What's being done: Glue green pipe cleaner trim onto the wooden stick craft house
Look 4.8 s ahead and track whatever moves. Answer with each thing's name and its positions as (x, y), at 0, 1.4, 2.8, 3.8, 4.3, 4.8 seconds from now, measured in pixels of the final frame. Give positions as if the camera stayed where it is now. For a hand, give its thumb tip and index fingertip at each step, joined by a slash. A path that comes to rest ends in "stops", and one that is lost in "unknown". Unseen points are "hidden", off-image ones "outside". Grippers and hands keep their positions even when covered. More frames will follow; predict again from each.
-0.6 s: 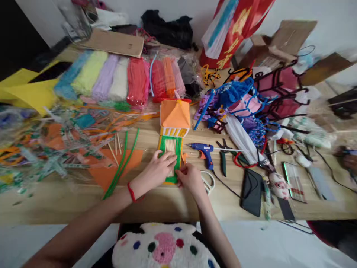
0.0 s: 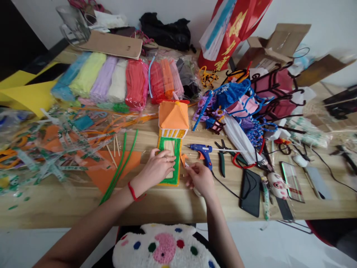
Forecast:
blue hot glue gun: (204, 151) (208, 153) (201, 149) (195, 148) stops
left hand: (175, 169)/(176, 168) (173, 148)/(173, 141) (175, 147)/(179, 139) (171, 151)/(172, 152) (168, 151)/(168, 151) (168, 150)/(169, 151)
right hand: (186, 166)/(188, 171) (203, 161)/(212, 159) (197, 159)/(202, 159) (195, 158)/(199, 157) (194, 158)/(197, 155) (197, 158)/(198, 152)

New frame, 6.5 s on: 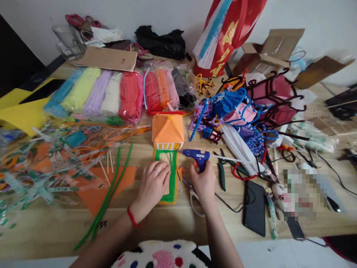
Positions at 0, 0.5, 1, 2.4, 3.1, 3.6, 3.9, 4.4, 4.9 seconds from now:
short green pipe cleaner trim: (169, 167) (170, 172) (168, 164) (172, 160) stops
left hand: (169, 173)/(173, 168) (168, 179)/(170, 174) (169, 164)/(169, 161) (171, 154)/(170, 156) (171, 154)/(170, 155) (168, 156)/(171, 155) (167, 155)/(170, 155) (169, 156)/(169, 156) (170, 154)/(169, 155)
right hand: (193, 165)/(201, 163) (199, 169)/(208, 167) (180, 173)/(178, 173) (173, 171)/(173, 166) (174, 171)/(172, 160) stops

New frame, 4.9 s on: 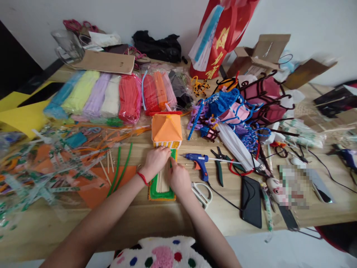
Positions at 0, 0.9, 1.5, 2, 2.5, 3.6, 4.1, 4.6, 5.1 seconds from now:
left hand: (169, 153)/(169, 154) (169, 152)/(168, 153) (168, 151)/(168, 153) (166, 158)/(172, 155) (163, 159)/(171, 154) (169, 180)/(168, 185) (169, 178)/(169, 181) (163, 174)/(168, 173) (167, 180)/(170, 181)
right hand: (173, 169)/(171, 159) (173, 169)/(171, 159) (173, 170)/(171, 159) (175, 175)/(170, 165) (175, 177)/(172, 167) (172, 181)/(169, 186) (174, 178)/(169, 179) (178, 179)/(172, 176) (176, 182)/(171, 183)

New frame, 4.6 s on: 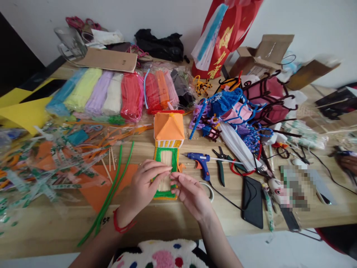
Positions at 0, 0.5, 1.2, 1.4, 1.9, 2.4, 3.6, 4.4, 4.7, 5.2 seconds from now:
left hand: (165, 172)/(171, 171) (169, 178)/(172, 180) (166, 167)/(164, 169) (152, 158)/(150, 165) (141, 168)/(136, 172) (150, 169)/(146, 172) (171, 189)/(173, 192) (172, 183)/(172, 187) (162, 177)/(162, 182) (168, 160)/(173, 155)
right hand: (181, 178)/(174, 175) (179, 181)/(173, 182) (180, 177)/(175, 178) (181, 176)/(176, 178) (194, 179)/(193, 182) (192, 178)/(191, 187) (180, 190)/(174, 192) (178, 188)/(177, 191) (179, 186)/(176, 188) (188, 190)/(187, 194)

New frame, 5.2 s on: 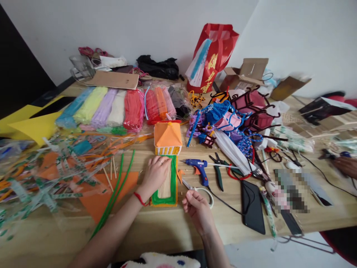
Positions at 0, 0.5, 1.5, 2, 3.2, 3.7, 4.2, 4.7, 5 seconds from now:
blue hot glue gun: (199, 165) (199, 165) (198, 164) (192, 163) (181, 160) (186, 160) (188, 161) (184, 165) (184, 166)
long green pipe cleaner: hidden hidden (139, 161) (148, 157) stops
left hand: (168, 166)/(172, 162) (168, 165)/(172, 161) (139, 166)/(141, 163) (148, 163)/(149, 159) stops
right hand: (187, 192)/(187, 197) (189, 184)/(188, 190) (193, 170)/(206, 168) (189, 170)/(194, 169) (180, 167)/(183, 170) (184, 169)/(186, 170) (186, 170)/(188, 170) (183, 172)/(186, 171) (183, 173)/(186, 173)

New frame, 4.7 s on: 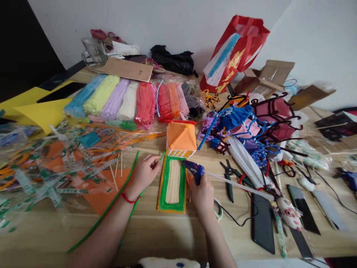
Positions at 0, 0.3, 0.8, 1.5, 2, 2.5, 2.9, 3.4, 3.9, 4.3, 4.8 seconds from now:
blue hot glue gun: (195, 170) (195, 170) (215, 171) (211, 167) stops
long green pipe cleaner: (161, 159) (161, 159) (161, 158) (129, 176) (140, 159) (140, 161) (141, 163) (141, 163) (140, 164) (141, 161) (141, 159)
left hand: (160, 163)/(162, 160) (160, 163)/(162, 160) (158, 162)/(161, 159) (162, 164)/(167, 164) (165, 160)/(171, 159) (167, 161)/(171, 160) (169, 163)/(174, 161) (168, 163)/(173, 162) (169, 164)/(174, 162) (170, 165)/(174, 163) (161, 167)/(161, 152)
right hand: (194, 177)/(196, 176) (194, 178)/(196, 178) (212, 178)/(215, 181) (206, 168)/(209, 166) (185, 165)/(181, 162) (184, 164)/(179, 162) (183, 162)/(180, 162) stops

